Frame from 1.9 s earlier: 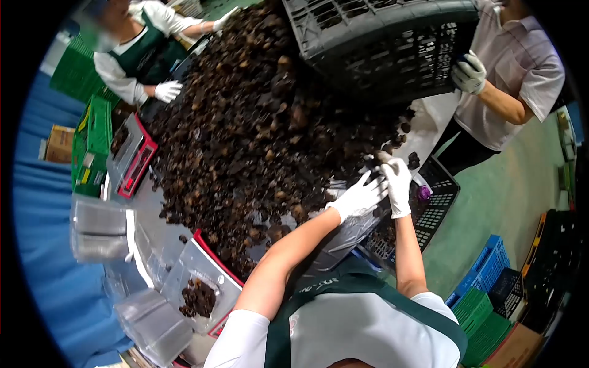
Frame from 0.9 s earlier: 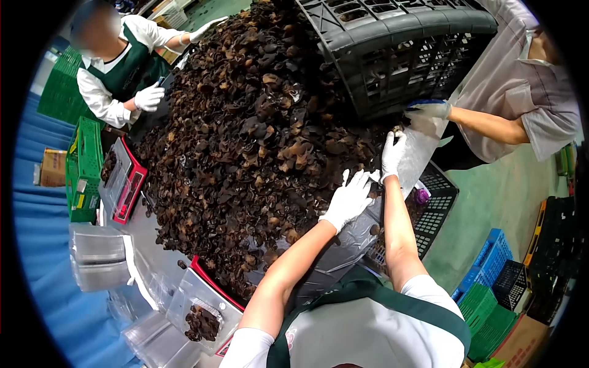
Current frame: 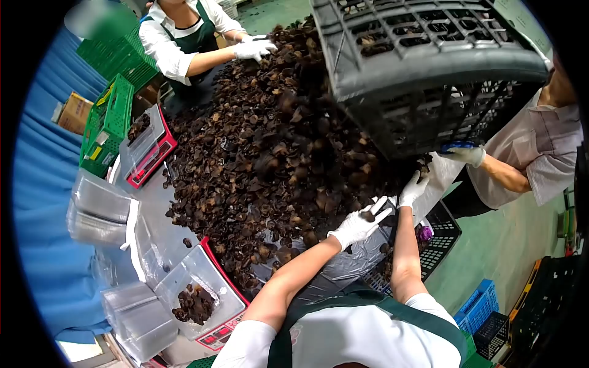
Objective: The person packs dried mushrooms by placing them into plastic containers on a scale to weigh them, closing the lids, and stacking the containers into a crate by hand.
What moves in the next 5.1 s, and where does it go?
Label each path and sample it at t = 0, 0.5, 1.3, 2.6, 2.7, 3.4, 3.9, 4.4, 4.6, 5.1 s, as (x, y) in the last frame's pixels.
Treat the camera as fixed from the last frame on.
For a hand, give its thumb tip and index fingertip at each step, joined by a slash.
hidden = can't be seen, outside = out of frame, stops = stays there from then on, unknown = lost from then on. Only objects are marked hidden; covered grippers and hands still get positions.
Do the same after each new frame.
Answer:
left hand: (377, 228)/(389, 208) (368, 229)/(367, 204) (366, 234)/(369, 210) (363, 248)/(364, 222) (362, 249)/(364, 223) (360, 257)/(362, 246) (359, 270)/(360, 262) (314, 277)/(314, 267) (301, 276)/(301, 266) (288, 267)/(286, 258)
right hand: (417, 171)/(420, 173) (402, 175)/(407, 174) (406, 175)/(410, 177) (411, 179)/(413, 184) (412, 179)/(415, 182) (421, 185)/(422, 186) (439, 204)/(436, 200) (378, 160)/(363, 168) (289, 114)/(290, 109) (269, 94)/(269, 91)

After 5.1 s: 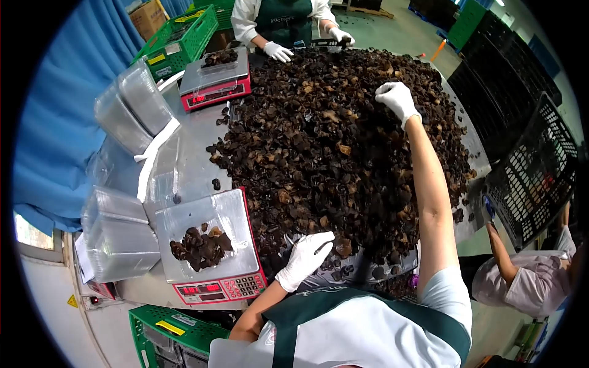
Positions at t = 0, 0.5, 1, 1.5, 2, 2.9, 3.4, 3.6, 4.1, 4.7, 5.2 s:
handful of dark dried mushrooms: hidden hidden hidden hidden (288, 253) (293, 256) (283, 263) (276, 268) (296, 253) (305, 261) (313, 245)
left hand: (329, 245)/(331, 236) (319, 252)/(320, 243) (305, 250)/(301, 235) (295, 276)/(301, 263) (281, 256)/(290, 242) (290, 258)/(295, 244) (281, 266)/(283, 248) (272, 269)/(273, 250) (297, 254)/(299, 239) (310, 264)/(308, 255) (322, 251)/(317, 232)
right hand: (379, 98)/(379, 96) (436, 266)/(438, 266) (361, 279)/(370, 263) (336, 280)/(336, 272) (324, 268)/(324, 265) (396, 294)/(398, 289) (297, 247)/(296, 244) (301, 249)/(298, 243) (401, 291)/(402, 281) (332, 266)/(334, 257) (357, 261)/(347, 262)

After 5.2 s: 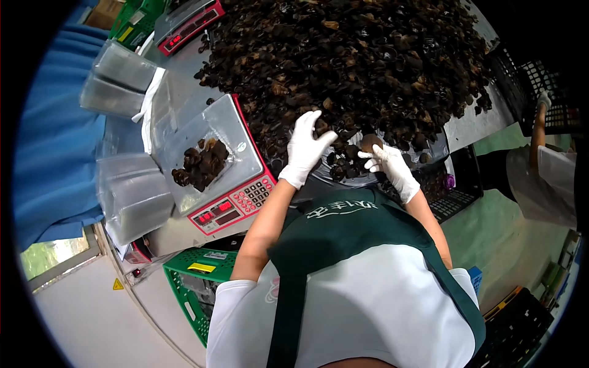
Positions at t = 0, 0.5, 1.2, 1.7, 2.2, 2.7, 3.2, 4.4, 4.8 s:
handful of dark dried mushrooms: (319, 132) (312, 153) (310, 154) (287, 162) (124, 206) (145, 192) (148, 185) (130, 197) (130, 197)
left hand: (331, 137)/(321, 116) (318, 153)/(316, 146) (299, 147)/(311, 134) (300, 135)/(310, 132) (162, 168)/(162, 160) (198, 167)/(186, 155) (196, 140)/(194, 134) (170, 159)/(172, 156) (164, 170)/(164, 165)
right hand: (375, 143)/(364, 148) (353, 170)/(363, 141) (337, 145)/(333, 134) (321, 163)/(312, 138) (341, 183)/(336, 151) (333, 159)/(335, 150) (304, 120)/(309, 119) (205, 132)/(211, 127) (193, 165)/(195, 148)

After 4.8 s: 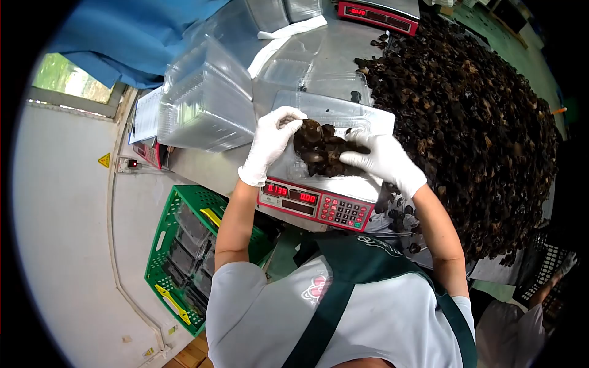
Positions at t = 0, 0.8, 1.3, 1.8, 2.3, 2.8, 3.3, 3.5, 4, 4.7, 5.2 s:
brown dried mushroom piece: (310, 132) (332, 130) (343, 133) (343, 136) (348, 137) (346, 136) (346, 132) (344, 131) hidden hidden hidden
left hand: (301, 125)/(304, 120) (319, 126)/(321, 120) (337, 131)/(339, 123) (336, 136)/(341, 122) (339, 138)/(344, 128) (334, 132)/(341, 122) (334, 134)/(338, 119) (337, 133)/(341, 120) (372, 177)/(383, 167) (366, 188)/(383, 185) (335, 135)/(339, 124)
right hand: (345, 155)/(350, 138) (366, 125)/(360, 125) (345, 144)/(349, 136) (352, 141)/(352, 143) (372, 138)/(363, 141) (382, 145)/(371, 147) (416, 194)/(415, 190) (441, 243)/(440, 239) (440, 255)/(446, 254) (408, 218)/(414, 209) (416, 205)/(418, 197)

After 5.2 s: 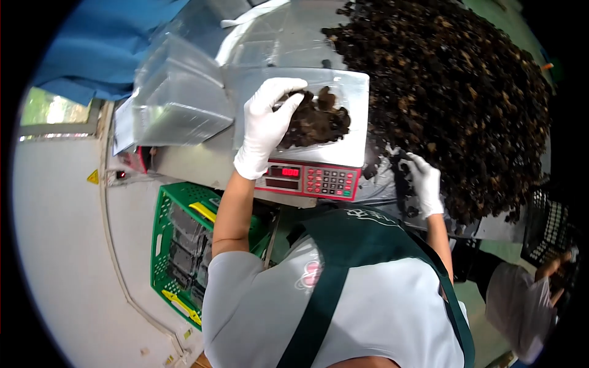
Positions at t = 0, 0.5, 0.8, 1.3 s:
left hand: (300, 98)/(303, 87) (275, 97)/(275, 84) (251, 102)/(250, 91) (263, 101)/(262, 91)
right hand: (405, 165)/(407, 157) (404, 137)/(409, 118) (411, 137)/(417, 126) (420, 149)/(420, 138)

